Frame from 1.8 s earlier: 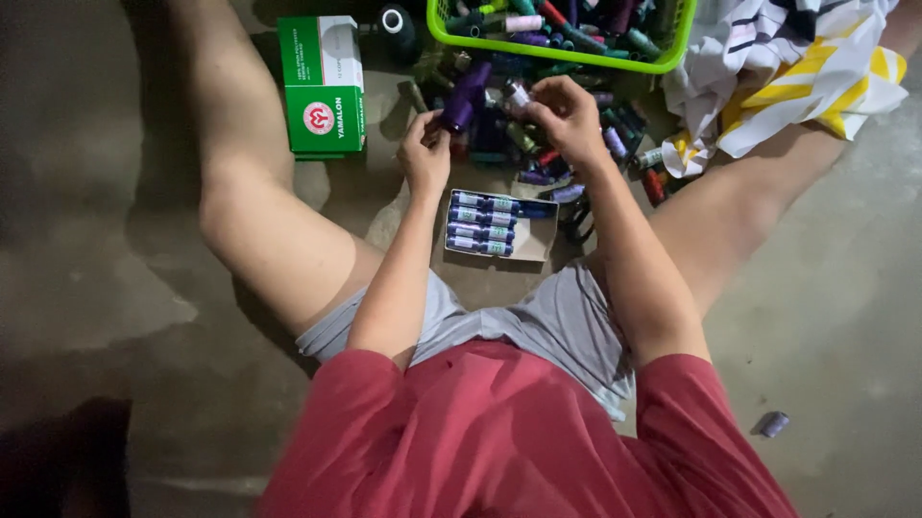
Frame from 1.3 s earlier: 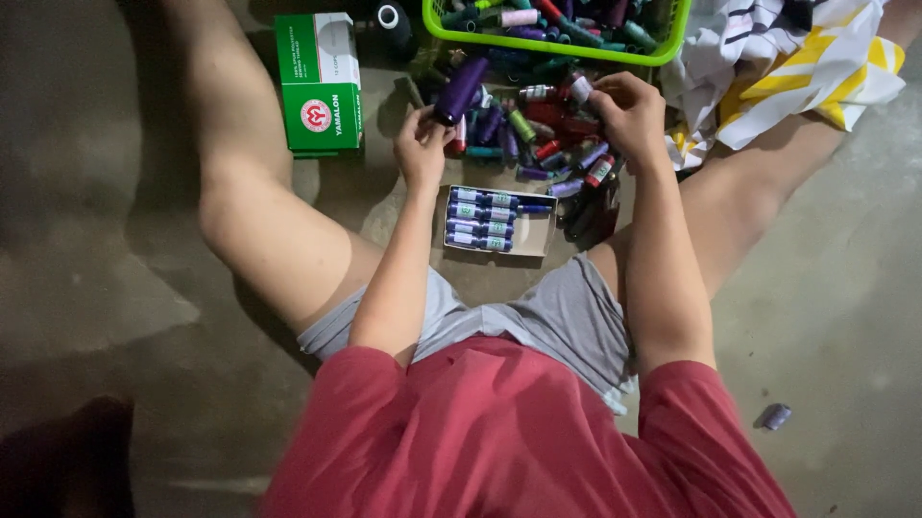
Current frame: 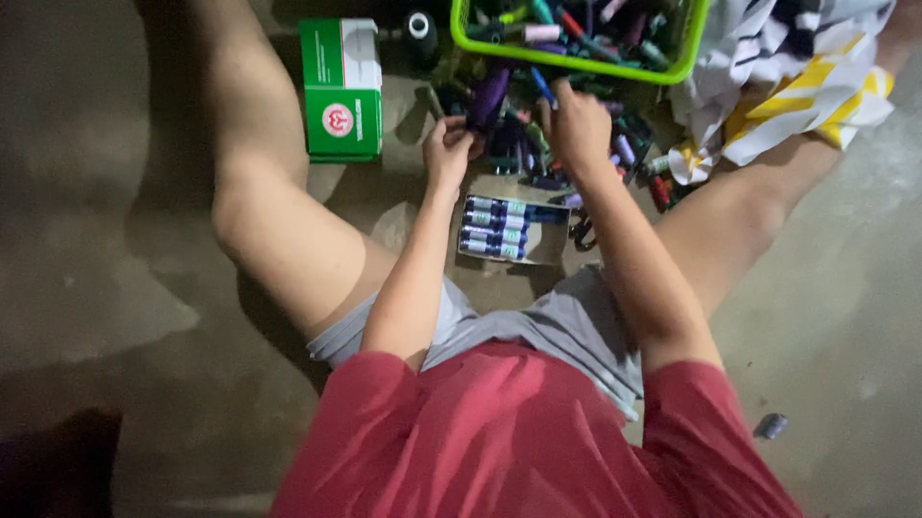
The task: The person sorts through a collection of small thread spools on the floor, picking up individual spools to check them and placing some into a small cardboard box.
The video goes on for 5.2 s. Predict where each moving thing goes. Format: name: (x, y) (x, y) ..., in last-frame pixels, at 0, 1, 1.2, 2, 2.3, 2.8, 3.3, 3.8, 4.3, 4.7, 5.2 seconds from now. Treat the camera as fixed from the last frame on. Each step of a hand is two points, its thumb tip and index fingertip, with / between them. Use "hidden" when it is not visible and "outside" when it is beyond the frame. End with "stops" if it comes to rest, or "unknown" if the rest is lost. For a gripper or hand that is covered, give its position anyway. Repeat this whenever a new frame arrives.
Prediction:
large purple thread cone: (488, 98) (514, 113) (514, 113) (515, 127) (519, 130) (511, 136) stops
bright blue thread spool: (542, 83) (586, 211) (581, 214) (589, 201) (585, 208) (562, 223) (553, 236) (581, 206) (569, 211) (558, 208) (567, 198)
left hand: (472, 132)/(468, 122) (526, 216)/(532, 203) (546, 226)/(543, 213) (529, 134)/(526, 93) (554, 191)/(559, 167) (556, 232)/(565, 209) (561, 227)/(555, 226) (494, 170)/(500, 186) (561, 212)/(566, 204) (547, 210)/(550, 206) (588, 259)/(586, 261)
right hand: (546, 103)/(556, 100) (592, 226)/(601, 213) (582, 230)/(591, 217) (594, 214)/(602, 206) (588, 220)/(606, 205) (576, 235)/(581, 224) (560, 246)/(565, 233) (590, 220)/(599, 212) (579, 229)/(586, 222) (564, 225)/(569, 221) (566, 214)/(576, 211)

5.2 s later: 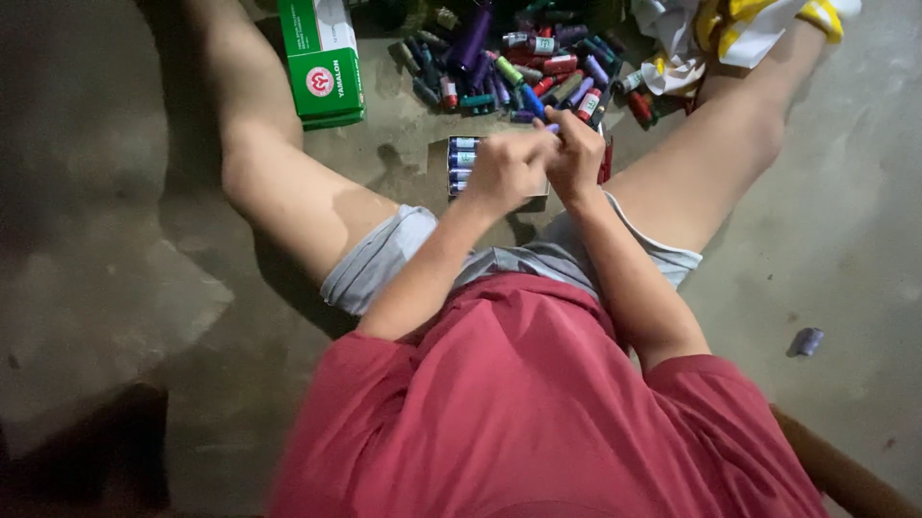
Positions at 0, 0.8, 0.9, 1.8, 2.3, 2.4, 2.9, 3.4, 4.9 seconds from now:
bright blue thread spool: (533, 102) (516, 113) (507, 113) (496, 154) (491, 151) (491, 150) (498, 143) (511, 151) (519, 123)
left hand: (554, 147)/(553, 151) (527, 128)/(528, 106) (520, 131)/(518, 108) (507, 168)/(498, 130) (499, 165)/(492, 126) (499, 166)/(491, 131) (502, 160)/(488, 144) (497, 149)/(513, 131) (512, 137)/(514, 113)
right hand: (535, 120)/(543, 114) (525, 141)/(517, 140) (524, 138)/(526, 121) (535, 165)/(528, 160) (509, 160)/(506, 161) (507, 167)/(514, 175) (522, 167)/(527, 174) (527, 152)/(524, 158) (521, 137)/(520, 145)

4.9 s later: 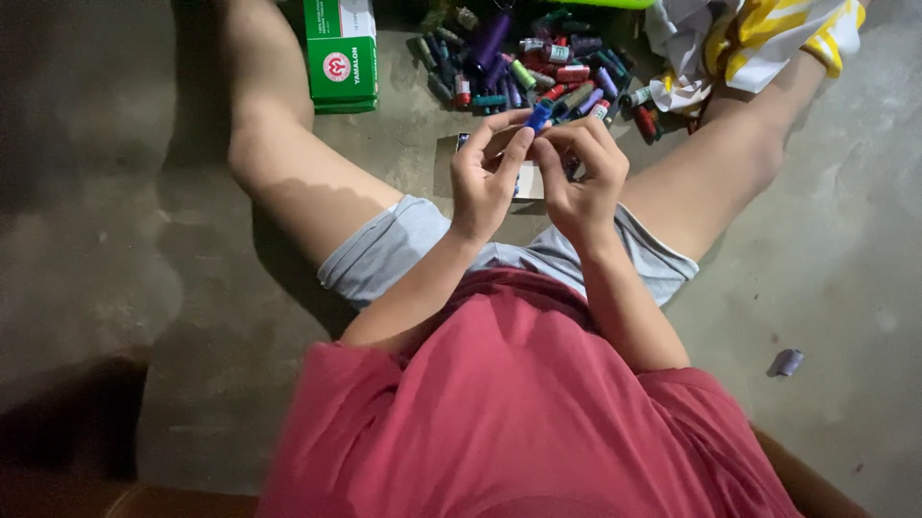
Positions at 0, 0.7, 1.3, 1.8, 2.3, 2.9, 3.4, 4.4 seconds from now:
bright blue thread spool: (537, 119) (534, 125) (537, 136) (527, 139) (533, 146) (546, 140) (546, 160) (539, 166)
left hand: (529, 133)/(532, 110) (518, 128)/(529, 131) (529, 135)/(533, 145) (533, 172)/(512, 88) (535, 154)/(532, 140) (547, 144)/(548, 129) (543, 162)/(546, 154) (526, 165)/(528, 152)
right hand: (538, 133)/(536, 140) (545, 132)/(558, 77) (537, 131)/(541, 121) (545, 131)/(549, 123) (546, 136)/(552, 128) (564, 137)/(562, 132) (560, 168)/(559, 151) (551, 172)/(549, 161)

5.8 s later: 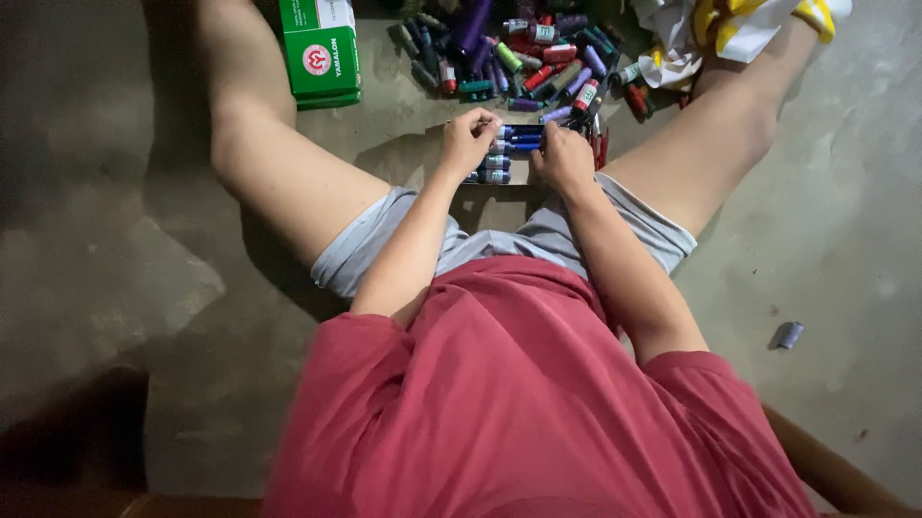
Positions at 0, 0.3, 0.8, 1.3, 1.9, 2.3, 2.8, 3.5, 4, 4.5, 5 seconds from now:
indigo thread spool with green core: hidden hidden hidden hidden hidden hidden (563, 83) (595, 120) (801, 166) (897, 161) (500, 172)
left hand: (497, 125)/(501, 124) (498, 124)/(500, 123) (431, 84)/(434, 94) (432, 91)/(433, 105) (441, 101)/(440, 115) (442, 105)/(441, 118) (462, 112)/(463, 109) (561, 132)/(561, 127) (497, 69)/(494, 75) (495, 29)/(502, 23) (530, 161)/(553, 150)
right hand: (535, 152)/(548, 141) (535, 155)/(548, 144) (541, 133)/(546, 124) (550, 92)/(548, 90) (539, 96)/(553, 86) (541, 94)/(554, 90) (568, 103)/(576, 86) (605, 149)/(584, 131) (768, 203)/(766, 172) (855, 201)/(865, 159) (523, 192)/(531, 181)

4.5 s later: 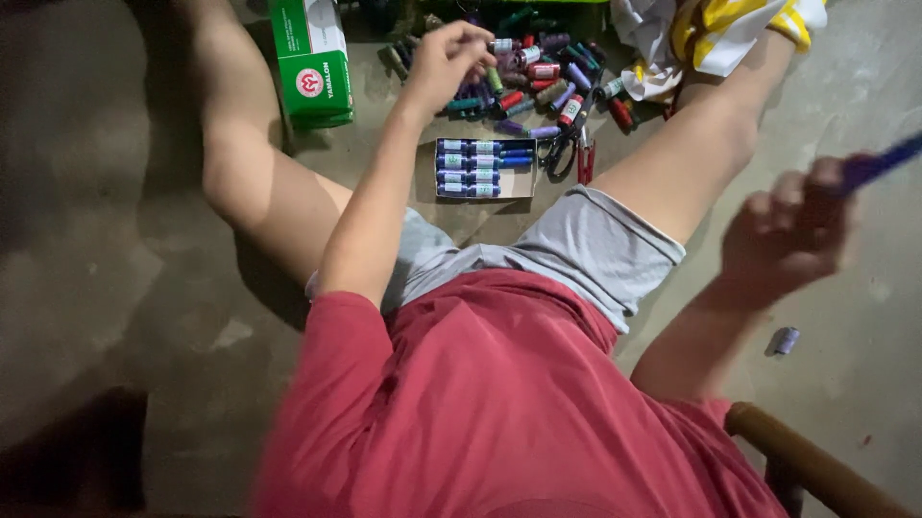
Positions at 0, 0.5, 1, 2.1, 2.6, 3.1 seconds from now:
indigo thread spool with green core: (879, 163) (491, 183) (407, 204) (446, 136) (491, 69) (511, 39)
red thread snips: (585, 157) (585, 157) (586, 147) (556, 106) (548, 101) (599, 105)
left hand: (483, 46)/(490, 40) (520, 172)/(541, 160) (489, 171)/(531, 140) (547, 73)/(615, 55) unknown
right hand: (840, 203)/(848, 161) (515, 203)/(523, 192) (574, 166)/(599, 151) (543, 110)/(559, 105) (531, 99)/(540, 99) (590, 116)/(614, 110)

